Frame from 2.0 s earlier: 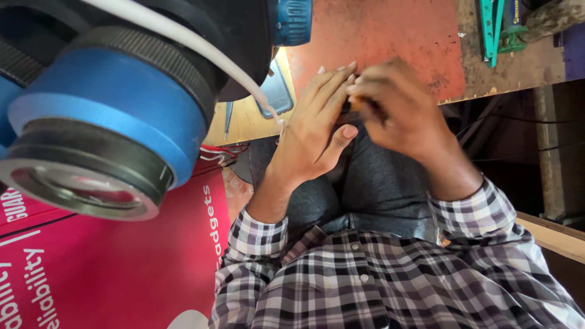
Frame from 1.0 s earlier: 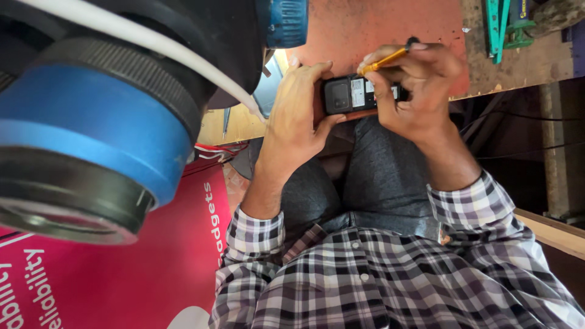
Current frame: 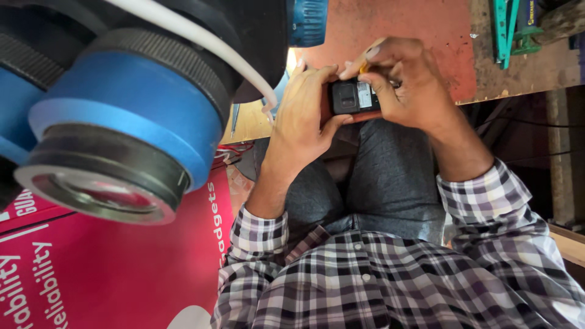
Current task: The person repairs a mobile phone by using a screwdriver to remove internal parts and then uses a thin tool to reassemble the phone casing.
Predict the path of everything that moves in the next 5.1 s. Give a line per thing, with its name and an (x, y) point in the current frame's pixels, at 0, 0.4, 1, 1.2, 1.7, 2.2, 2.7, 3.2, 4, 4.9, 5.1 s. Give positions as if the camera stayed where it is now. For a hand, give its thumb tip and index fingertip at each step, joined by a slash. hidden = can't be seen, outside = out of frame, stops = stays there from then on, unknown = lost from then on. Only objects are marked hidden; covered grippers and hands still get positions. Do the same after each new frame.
orange precision screwdriver: (366, 65) (364, 63) (366, 58) (371, 51) (369, 58) (379, 46) (397, 50) (365, 71) (399, 35) (358, 100) (360, 101)
left hand: (350, 117)/(333, 67) (350, 115)/(331, 62) (350, 116)/(320, 55) (351, 116)/(321, 55) (350, 116)/(322, 56) (348, 114)/(322, 55) (349, 113)/(324, 56) (352, 114)/(324, 55) (353, 115)/(336, 66) (351, 117)/(337, 71) (352, 118)/(338, 73)
right hand: (360, 75)/(372, 53) (357, 71)/(369, 42) (363, 68)/(378, 36) (362, 70)/(377, 32) (366, 69)/(383, 41) (370, 59)/(399, 25) (388, 68)/(394, 38) (364, 78)/(366, 69) (397, 43)/(397, 37) (374, 99)/(368, 90) (371, 102)/(368, 89)

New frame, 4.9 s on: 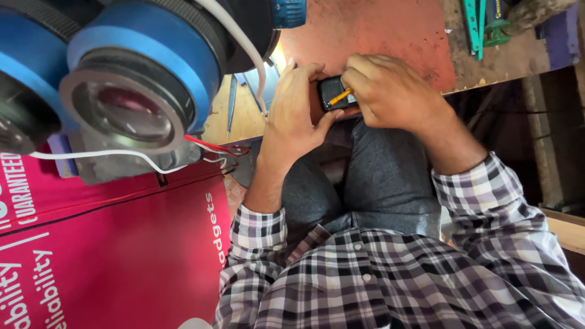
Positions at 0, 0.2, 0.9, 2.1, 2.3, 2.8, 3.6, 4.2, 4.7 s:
black keypad mobile phone: (346, 92) (346, 95) (356, 95) (361, 77) (353, 82) (356, 83) (359, 82) (364, 80) (367, 79)
orange precision screwdriver: (343, 95) (345, 96) (472, 31) (374, 82) (362, 91) (358, 94) (365, 88) (363, 93) (364, 97)
left hand: (337, 112)/(321, 67) (338, 112)/(321, 69) (333, 114)/(325, 78) (341, 106)/(337, 65) (340, 107)/(338, 68) (341, 108)/(337, 70) (342, 108)/(339, 69) stops
right hand: (358, 94)/(352, 85) (356, 96)/(351, 84) (464, 41)/(460, 40) (362, 95)/(388, 67) (351, 104)/(375, 79) (348, 109)/(367, 81) (350, 97)/(367, 71) (359, 99)/(369, 76) (361, 104)/(370, 82)

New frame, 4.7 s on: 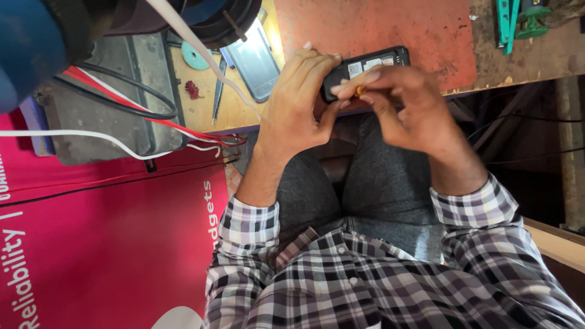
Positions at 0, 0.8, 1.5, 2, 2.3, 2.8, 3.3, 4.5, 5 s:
black keypad mobile phone: (366, 71) (364, 72) (365, 73) (365, 72) (369, 66) (346, 42) (353, 75) (312, 155) (348, 160)
orange precision screwdriver: (360, 90) (366, 81) (375, 68) (411, 44) (461, 22) (472, 19) (425, 31) hidden hidden
left hand: (341, 101)/(337, 56) (342, 101)/(337, 55) (342, 100)/(338, 55) (347, 100)/(339, 55) (346, 85)/(336, 60) (331, 54)/(311, 20) (326, 98)/(338, 78) (309, 152)/(313, 138) (339, 157)/(338, 108)
right hand: (357, 98)/(366, 73) (360, 94)/(382, 64) (361, 87)/(391, 51) (395, 66)/(442, 18) (445, 39)/(457, 12) (458, 31)/(465, 16) (406, 41)/(417, 27) unknown

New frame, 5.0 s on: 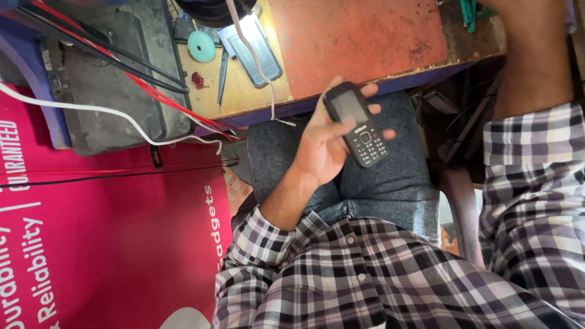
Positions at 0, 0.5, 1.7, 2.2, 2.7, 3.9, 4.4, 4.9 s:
black keypad mobile phone: (356, 124) (355, 131) (340, 132) (347, 144) (358, 150) (369, 161) (343, 146) (346, 149)
left hand: (348, 119)/(342, 76) (359, 130)/(337, 80) (355, 138)/(324, 87) (368, 157)/(349, 109) (375, 165)/(366, 115) (382, 184)/(362, 116) (359, 161)/(326, 104) (361, 163)/(327, 114)

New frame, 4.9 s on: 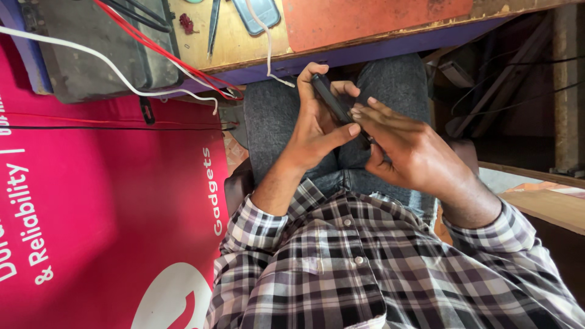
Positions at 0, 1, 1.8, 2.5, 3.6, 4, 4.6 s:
black keypad mobile phone: (342, 111) (342, 112) (342, 115) (216, 156) (188, 151) (288, 136) (330, 105)
dark metal tweezers: (213, 24) (213, 24) (213, 24) (213, 24) (210, 36) (353, 83) (503, 111)
left hand: (357, 128)/(323, 69) (353, 129)/(328, 68) (355, 131)/(327, 73) (238, 199)/(172, 107) (203, 198)/(127, 111) (290, 168)/(243, 78) (350, 121)/(297, 72)
right hand: (373, 147)/(360, 114) (369, 152)/(364, 125) (369, 146)/(364, 122) (269, 82)/(242, 60) (241, 84)/(225, 69) (365, 93)/(369, 72) (450, 115)/(449, 96)

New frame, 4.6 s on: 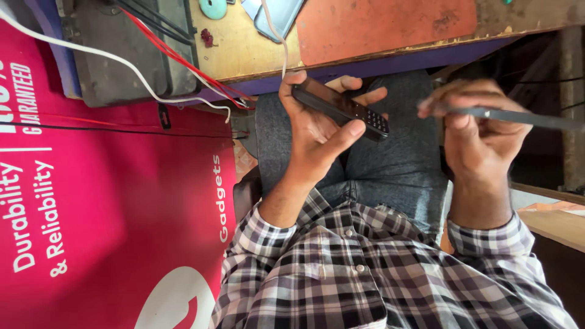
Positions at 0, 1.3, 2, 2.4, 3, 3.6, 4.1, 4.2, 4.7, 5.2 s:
black keypad mobile phone: (340, 109) (351, 117) (364, 125) (364, 124) (361, 126) (366, 130) stops
dark metal tweezers: (507, 116) (483, 123) (475, 152) (458, 165) (422, 197) (457, 158) (426, 197) (424, 196) (475, 163) (469, 161)
left hand: (359, 124)/(310, 76) (377, 138)/(327, 99) (397, 151)/(353, 111) (393, 150)/(353, 112) (399, 159)/(348, 115) (398, 156)/(356, 116) (400, 157)/(351, 118) (399, 155)/(352, 118) (402, 155)/(356, 117) (400, 154)/(359, 116)
right hand: (456, 119)/(455, 101) (412, 138)/(443, 120) (413, 143)/(443, 131) (398, 147)/(432, 139) (387, 160)/(407, 164) (411, 147)/(438, 138) (392, 168)/(406, 174) (391, 168)/(404, 173) (415, 159)/(433, 146) (417, 153)/(438, 143)

